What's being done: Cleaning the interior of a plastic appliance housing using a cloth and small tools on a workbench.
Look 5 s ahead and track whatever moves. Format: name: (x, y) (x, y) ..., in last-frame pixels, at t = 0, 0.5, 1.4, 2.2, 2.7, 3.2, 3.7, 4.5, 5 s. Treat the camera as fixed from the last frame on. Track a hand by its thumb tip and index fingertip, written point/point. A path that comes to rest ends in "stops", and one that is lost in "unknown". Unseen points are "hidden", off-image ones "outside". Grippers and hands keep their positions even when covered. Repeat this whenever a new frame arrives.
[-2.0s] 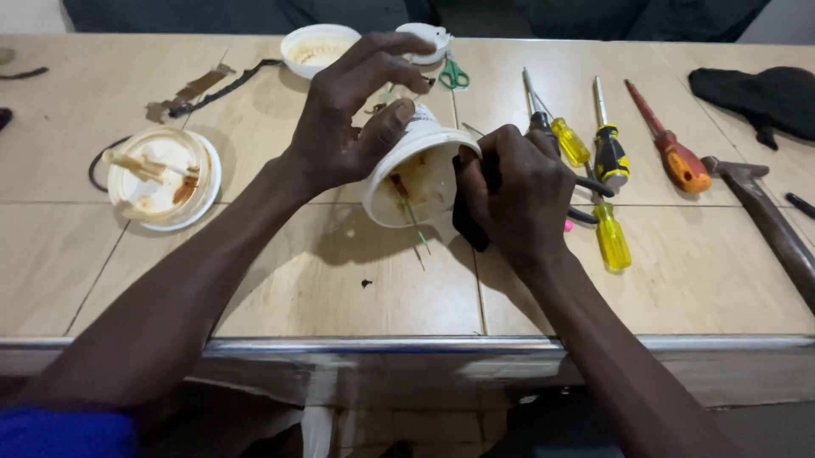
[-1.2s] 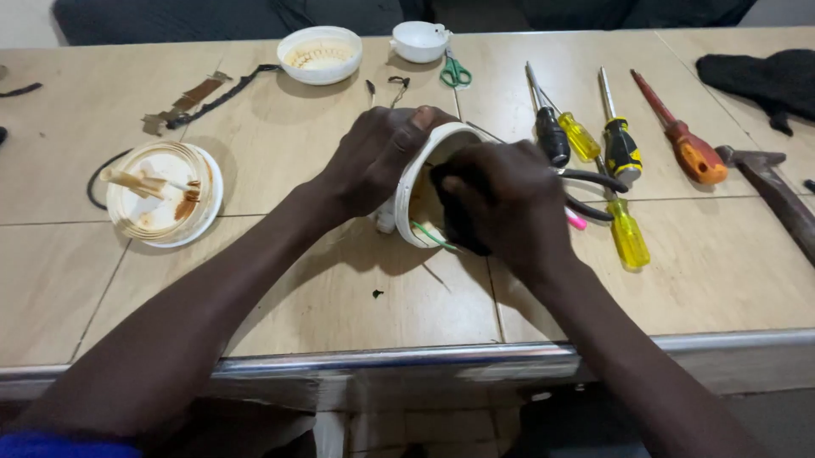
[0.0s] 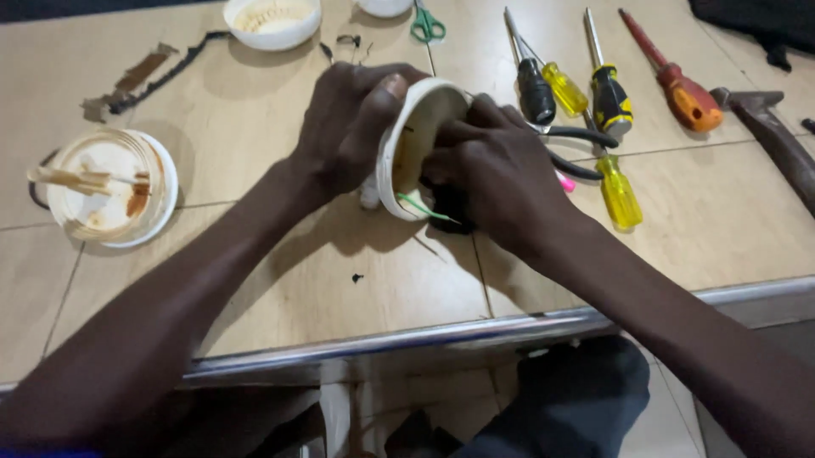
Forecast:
white plastic housing with wires: (411, 146) (413, 149) (408, 149) (417, 147) (414, 140) (413, 148) (412, 156) (433, 155) (429, 172)
black cleaning cloth: (450, 205) (450, 199) (446, 205) (433, 192) (449, 184) (439, 200) (440, 214) (433, 205) (443, 229)
left hand: (399, 79)/(436, 102) (396, 85)/(441, 101) (404, 88)/(405, 117) (404, 88)/(439, 105) (405, 97)/(393, 119) unknown
right hand: (431, 194)/(413, 181) (446, 146)/(436, 151) (422, 195)/(446, 182) (420, 179)/(425, 165) (425, 195)/(417, 166) (454, 232)/(421, 204) (445, 223)/(424, 207) (488, 246)/(405, 221) (472, 263)/(407, 222)

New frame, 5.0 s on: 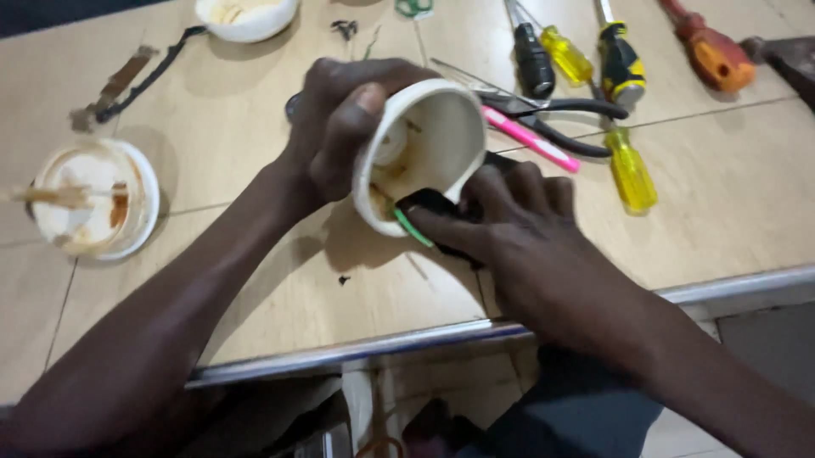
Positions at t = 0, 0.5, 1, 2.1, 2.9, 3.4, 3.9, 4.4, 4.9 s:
white plastic housing with wires: (413, 154) (430, 146) (429, 149) (424, 144) (433, 153) (426, 146) (370, 138) stops
black cleaning cloth: (439, 214) (456, 221) (472, 194) (467, 178) (464, 189) (444, 171) (465, 186) stops
thin metal rod: (486, 84) (486, 84) (486, 84) (486, 84) (486, 84) (486, 84) (495, 61) (472, 53) hidden
left hand: (387, 84)/(452, 83) (400, 84)/(460, 80) (402, 88)/(459, 83) (403, 79)/(457, 93) (409, 91)/(469, 96) (404, 73)/(468, 87) (341, 54)/(423, 80) (342, 47)/(414, 80) (335, 53)/(417, 84)
right hand: (474, 249)/(402, 208) (491, 251)/(415, 211) (504, 233)/(444, 188) (460, 226)/(405, 191) (477, 225)/(462, 186) (450, 211)/(435, 178) (586, 105)/(539, 80) (490, 71)/(486, 64) (529, 166)/(500, 146)

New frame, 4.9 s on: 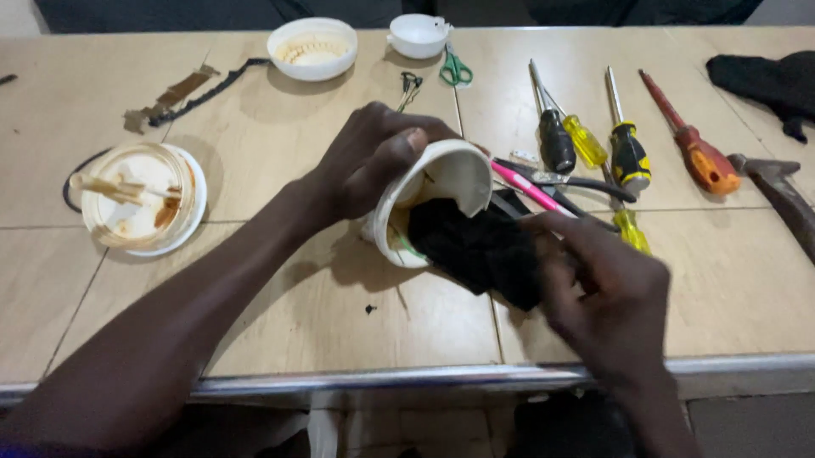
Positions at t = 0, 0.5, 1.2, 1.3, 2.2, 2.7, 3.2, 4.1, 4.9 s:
white plastic housing with wires: (427, 200) (424, 195) (432, 200) (432, 198) (447, 200) (451, 205) (455, 211) (446, 212) (440, 186)
black cleaning cloth: (478, 251) (480, 226) (457, 229) (461, 216) (489, 225) (488, 224) (474, 225) (465, 235) (485, 245)
left hand: (424, 133)/(469, 161) (420, 132)/(453, 159) (434, 139)/(455, 165) (435, 140)/(454, 167) (445, 142)/(470, 165) (448, 145)/(473, 167) (454, 152)/(477, 168) (443, 146)/(435, 171) (397, 172)/(457, 132)
right hand: (553, 242)/(529, 221) (471, 253)/(458, 229) (461, 244)/(453, 229) (477, 237)/(465, 207) (449, 260)/(432, 236) (445, 259)/(425, 229) (451, 262)/(447, 234) (490, 274)/(467, 218) (605, 251)/(594, 230)

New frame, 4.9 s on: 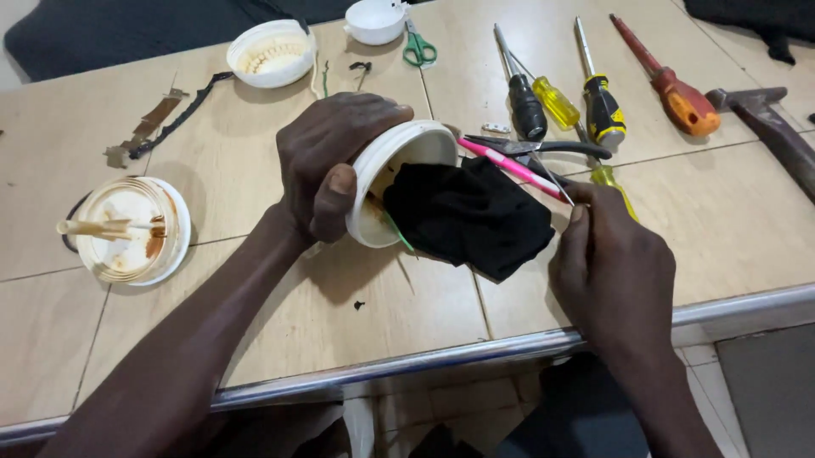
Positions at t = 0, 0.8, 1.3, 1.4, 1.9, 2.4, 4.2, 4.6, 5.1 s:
white plastic housing with wires: (392, 178) (371, 177) (334, 150) (345, 157) (340, 182) (361, 199) (344, 179) (329, 161) (323, 160)
thin metal rod: (562, 190) (540, 216) (541, 209) (542, 216) (537, 221) (529, 213) (555, 235) stops
small white plastic cap: (376, 20) (376, 20) (376, 20) (376, 20) (376, 20) (376, 20) (382, 20) (317, 67) (302, 79)
left hand: (340, 173)/(405, 121) (318, 111)/(375, 124) (272, 127)/(321, 88) (309, 124)/(332, 97) (291, 146)/(317, 130) (376, 131)/(376, 131) (344, 105)/(341, 117) (318, 81)/(317, 120) (310, 85)/(316, 119)
right hand: (580, 213)/(568, 193) (567, 241)/(564, 230) (564, 234)/(561, 221) (561, 235)/(554, 221) (556, 240)/(550, 222) (558, 241)/(552, 215) (403, 33)/(384, 3) (363, 85)/(348, 86) (523, 60)/(538, 63)

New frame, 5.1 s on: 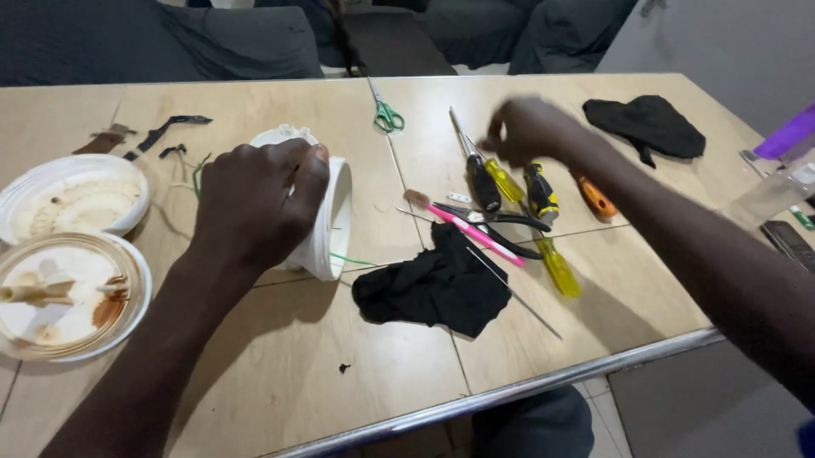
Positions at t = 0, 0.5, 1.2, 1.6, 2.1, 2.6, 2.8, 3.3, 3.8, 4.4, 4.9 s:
black-handled screwdriver: (481, 179) (469, 169) (434, 146) stops
small yellow screwdriver: (502, 178) (502, 178) (502, 178) (504, 180) (464, 145) (447, 146) stops
black and yellow screwdriver: (539, 190) (539, 190) (539, 190) (539, 190) (539, 190) (539, 190) (539, 190) (515, 155) (476, 149) (473, 150) (468, 147)
left hand: (320, 157)/(313, 183) (330, 154)/(315, 185) (325, 146)/(316, 182) (324, 150)/(315, 187) (322, 147)/(315, 185) (318, 149)/(310, 187) (315, 153)/(305, 187) (319, 154)/(313, 183) (317, 152)/(304, 192) (318, 153)/(313, 185) (314, 156)/(297, 195)
right hand: (480, 144)/(491, 148) (453, 163)/(464, 156) (427, 137)/(434, 131) (495, 173)/(505, 161) (461, 137)/(460, 133) (470, 123)/(477, 120) (523, 160)/(556, 169) (495, 137)/(499, 135) (461, 131)/(464, 130) (461, 123)/(469, 128) (571, 182)/(580, 172)

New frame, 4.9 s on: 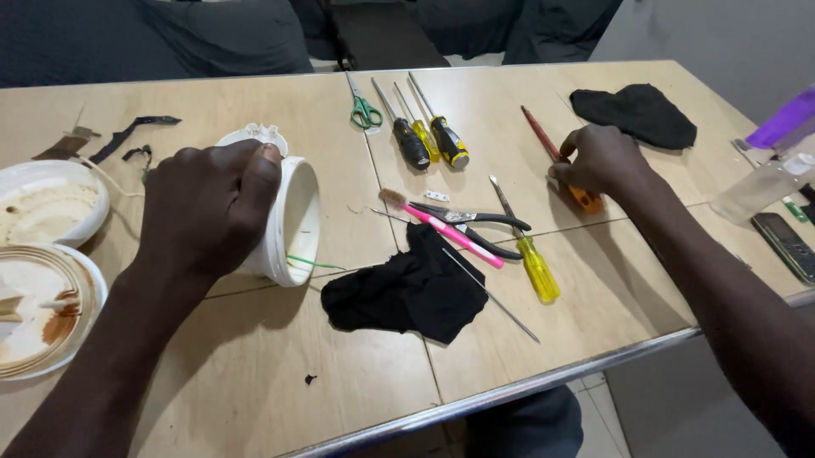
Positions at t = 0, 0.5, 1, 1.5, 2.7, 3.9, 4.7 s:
red and orange screwdriver: (574, 183) (494, 153) (472, 134) stops
yellow flathead screwdriver: (536, 267) (536, 267) (536, 267) (536, 267) (556, 207) (503, 134) (503, 134)
black-handled pliers: (470, 225) (470, 225) (470, 225) (470, 225) (470, 225) (469, 221) (531, 131)
left hand: (268, 154)/(255, 195) (269, 152)/(260, 193) (270, 153)/(267, 188) (273, 155)/(269, 186) (276, 157)/(268, 191) (278, 152)/(274, 182) (279, 162)/(276, 183)
right hand: (553, 172)/(563, 162) (477, 136)/(483, 129) (458, 114)/(461, 111) (461, 118)/(466, 117) (549, 208)/(555, 197) (507, 228)/(498, 216) (556, 142)/(553, 140)

